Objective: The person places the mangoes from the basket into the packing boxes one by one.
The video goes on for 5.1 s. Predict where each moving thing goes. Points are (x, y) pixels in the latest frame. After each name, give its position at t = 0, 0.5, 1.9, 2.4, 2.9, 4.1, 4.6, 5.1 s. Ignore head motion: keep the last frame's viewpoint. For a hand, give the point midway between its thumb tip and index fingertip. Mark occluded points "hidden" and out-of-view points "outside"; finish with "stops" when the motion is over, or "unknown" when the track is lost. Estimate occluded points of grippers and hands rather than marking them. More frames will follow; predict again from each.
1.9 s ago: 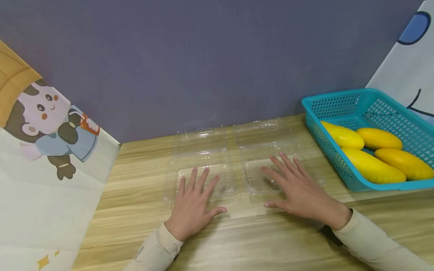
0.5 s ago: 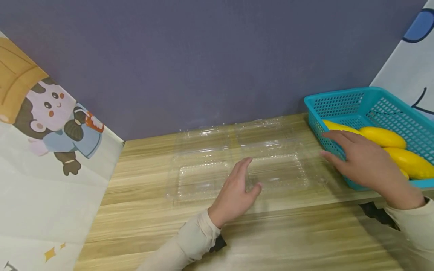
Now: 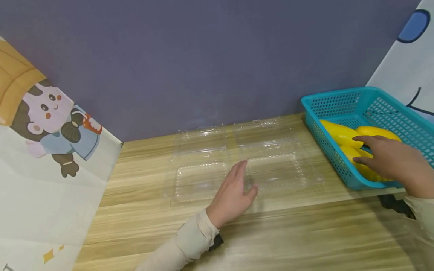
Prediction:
large yellow mango: (359, 161) (358, 158) hidden hidden (363, 152) hidden hidden hidden

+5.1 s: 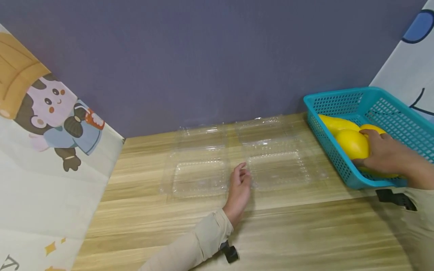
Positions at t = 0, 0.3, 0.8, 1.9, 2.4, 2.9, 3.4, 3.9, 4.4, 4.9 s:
large yellow mango: hidden (358, 139) (328, 135) (284, 154) (277, 159) (276, 161) (274, 163) (277, 166) stops

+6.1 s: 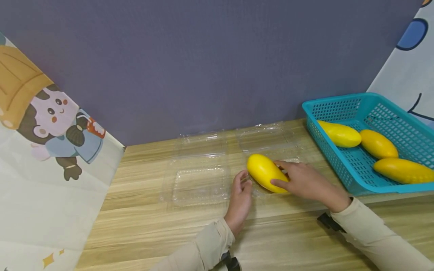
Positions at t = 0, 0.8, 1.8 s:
right hand: (276, 173) (273, 173) (305, 155)

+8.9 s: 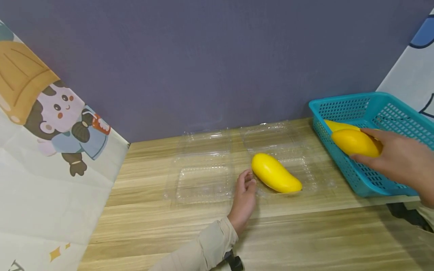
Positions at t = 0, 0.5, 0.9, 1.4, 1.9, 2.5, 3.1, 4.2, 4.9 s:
orange-yellow mango: (359, 145) (347, 146) (335, 151) (313, 160) (297, 165) stops
right hand: (364, 142) (350, 146) (335, 150) (312, 159) (299, 163) stops

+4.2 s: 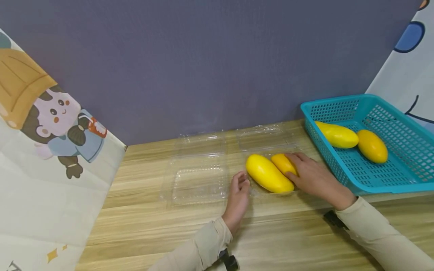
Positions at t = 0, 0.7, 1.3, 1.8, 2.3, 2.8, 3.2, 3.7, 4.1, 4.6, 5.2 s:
left hand: (249, 176) (249, 176) (250, 176) (250, 174) (242, 153) (244, 143) (243, 143) (245, 143) (241, 141) (239, 132) (236, 116)
right hand: (289, 164) (290, 163) (290, 163) (289, 162) (285, 147) (288, 133) (290, 132) (294, 132) (297, 123) (300, 112) (307, 101)

